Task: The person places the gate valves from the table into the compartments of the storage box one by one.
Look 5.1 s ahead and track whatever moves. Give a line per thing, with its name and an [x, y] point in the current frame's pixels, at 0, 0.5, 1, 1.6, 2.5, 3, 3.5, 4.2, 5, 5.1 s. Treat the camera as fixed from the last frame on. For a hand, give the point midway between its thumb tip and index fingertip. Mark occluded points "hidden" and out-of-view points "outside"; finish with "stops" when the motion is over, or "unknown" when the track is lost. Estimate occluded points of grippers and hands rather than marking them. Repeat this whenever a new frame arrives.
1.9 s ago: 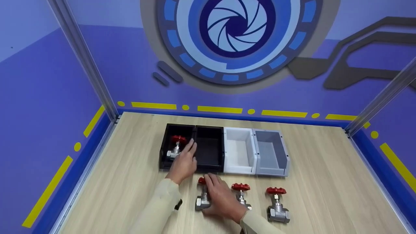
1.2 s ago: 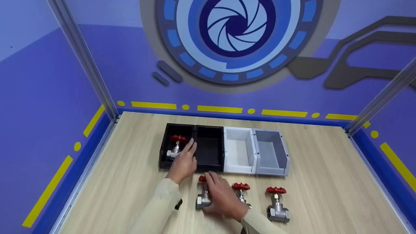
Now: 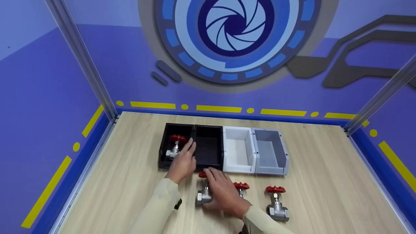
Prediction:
metal gate valve with red handwheel: [206, 190] [207, 187] [207, 186] [207, 183] [207, 178] [207, 175] [207, 173] [208, 168] [208, 164] [208, 164]
right hand: [207, 188] [207, 186] [207, 184] [206, 181] [207, 176] [207, 173] [208, 171] [209, 166] [208, 163] [208, 162]

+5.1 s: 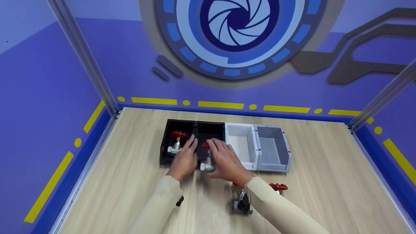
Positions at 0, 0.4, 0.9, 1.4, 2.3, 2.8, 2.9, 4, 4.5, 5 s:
metal gate valve with red handwheel: [209, 161] [210, 158] [211, 155] [211, 153] [211, 150] [210, 148] stops
right hand: [210, 159] [211, 157] [211, 153] [211, 152] [212, 149] [211, 147] stops

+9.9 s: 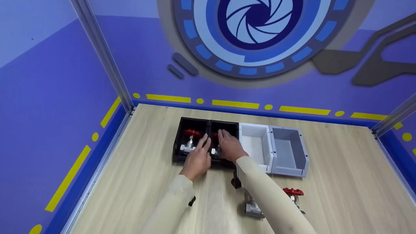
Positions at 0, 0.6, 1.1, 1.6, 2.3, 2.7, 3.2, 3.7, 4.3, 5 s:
right hand: [222, 144] [221, 143] [220, 144] [225, 145] [232, 148] [234, 150] [238, 153] [245, 156] [251, 161] [254, 168]

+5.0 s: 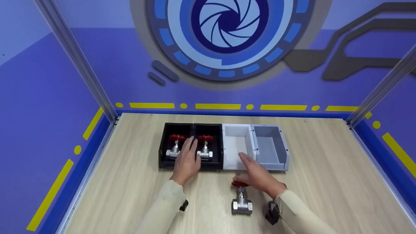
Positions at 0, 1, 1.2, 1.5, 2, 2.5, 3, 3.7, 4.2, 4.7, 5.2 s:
left hand: [200, 149] [215, 149] [218, 150] [220, 152] [225, 153] stops
right hand: [238, 166] [240, 175] [239, 177] [239, 180] [238, 187] [238, 193] [237, 198] stops

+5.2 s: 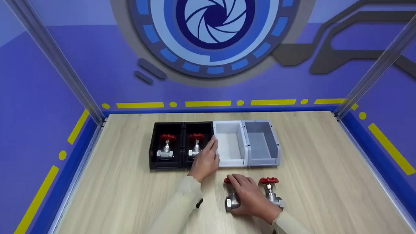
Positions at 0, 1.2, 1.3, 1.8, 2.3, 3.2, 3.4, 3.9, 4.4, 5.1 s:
metal gate valve with red handwheel: [234, 196] [234, 188] [234, 187] [234, 183] [234, 178] [233, 171] [232, 169] [231, 165] [231, 159] [233, 151]
right hand: [232, 195] [231, 187] [232, 186] [232, 182] [232, 178] [231, 170] [231, 168] [230, 165] [230, 159] [232, 151]

